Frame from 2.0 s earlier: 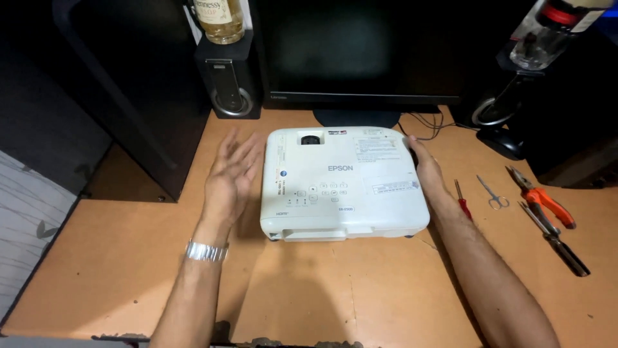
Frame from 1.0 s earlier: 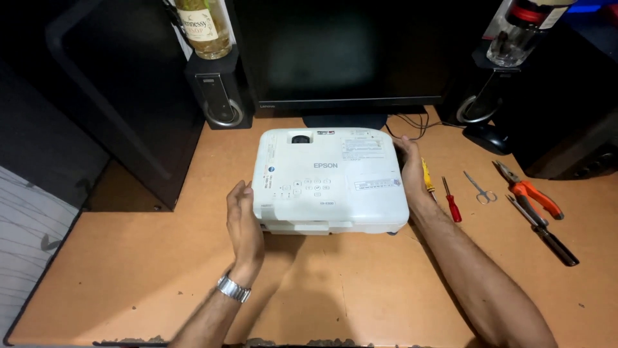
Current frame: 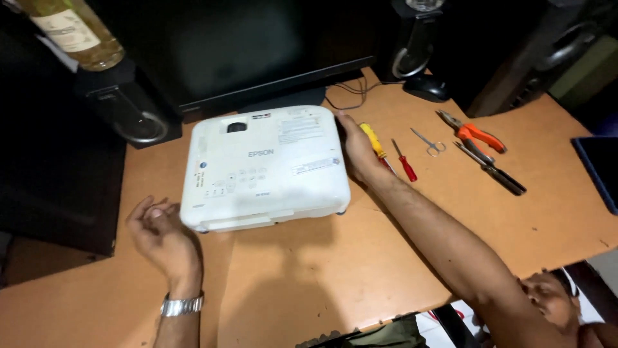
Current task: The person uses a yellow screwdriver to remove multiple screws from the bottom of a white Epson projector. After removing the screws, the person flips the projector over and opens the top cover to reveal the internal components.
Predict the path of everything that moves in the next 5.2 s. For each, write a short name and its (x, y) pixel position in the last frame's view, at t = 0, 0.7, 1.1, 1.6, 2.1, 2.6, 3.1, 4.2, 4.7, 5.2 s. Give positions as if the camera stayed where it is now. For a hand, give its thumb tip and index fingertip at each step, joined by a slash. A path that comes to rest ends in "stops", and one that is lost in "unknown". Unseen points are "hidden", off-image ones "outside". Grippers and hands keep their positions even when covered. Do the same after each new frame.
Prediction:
yellow-handled screwdriver: (381, 156) (381, 156) (381, 156) (381, 156) (391, 155) (442, 150) (431, 165) (421, 176) stops
left hand: (153, 212)/(145, 200) (156, 211)/(149, 201) (180, 199)/(180, 191) (180, 200)/(181, 192) (182, 202)/(174, 192) (352, 216)/(342, 189) (357, 182)/(343, 166) (353, 186)/(352, 183) stops
right hand: (332, 110)/(321, 113) (338, 118)/(330, 123) (337, 120)/(331, 123) (363, 99)/(358, 98) (372, 146)/(385, 142) (453, 136)/(489, 116) (445, 158)/(475, 151) (453, 151)/(445, 167) (445, 174)/(444, 167) (444, 168)/(444, 166)

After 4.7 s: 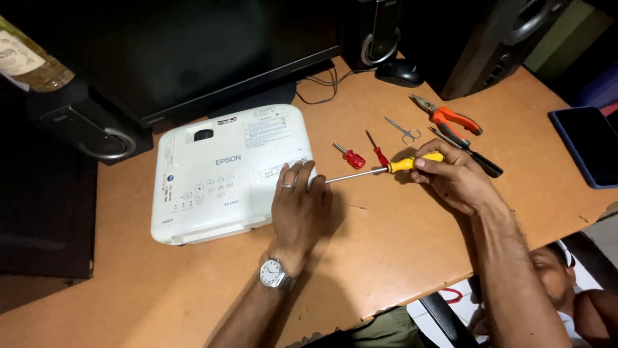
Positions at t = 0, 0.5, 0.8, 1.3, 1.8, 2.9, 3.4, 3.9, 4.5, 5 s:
yellow-handled screwdriver: (388, 168) (390, 170) (389, 170) (388, 169) (385, 174) (387, 171) (388, 172) (387, 176) (384, 176) (374, 176)
left hand: (324, 183)/(319, 181) (324, 180)/(319, 181) (323, 179)/(318, 182) (322, 180)/(318, 182) (324, 181)/(318, 183) (328, 186)/(319, 174) (333, 187)/(323, 180) (333, 187)/(336, 184) (335, 178)/(345, 166) (327, 208)/(304, 156)
right hand: (415, 162)/(415, 155) (414, 156)/(416, 153) (412, 157)/(415, 154) (411, 160)/(413, 152) (413, 155)/(408, 160) (423, 149)/(419, 150) (436, 135)/(409, 154) (415, 160)/(404, 157) (380, 183)/(379, 176) (364, 176)/(372, 182)

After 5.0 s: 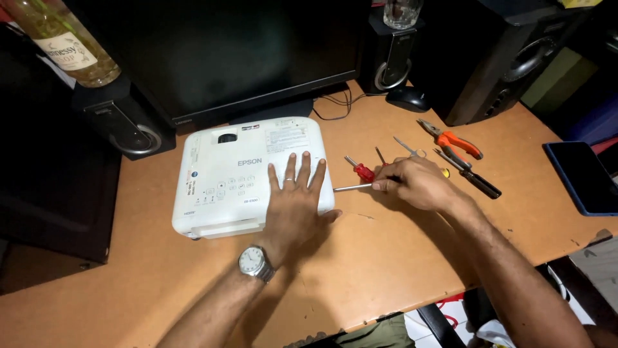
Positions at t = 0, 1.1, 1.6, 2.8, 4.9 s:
yellow-handled screwdriver: (386, 183) (384, 184) (375, 184) (421, 177) (418, 139)
white projector lamp cover: (299, 187) (300, 184) (310, 177) (360, 138) (349, 116)
left hand: (339, 211)/(321, 162) (337, 199)/(319, 161) (329, 193)/(312, 164) (344, 158)/(347, 124) unknown
right hand: (374, 184)/(381, 190) (371, 195)/(376, 188) (359, 201)/(368, 191) (379, 152)/(378, 152) (412, 92)/(416, 103)

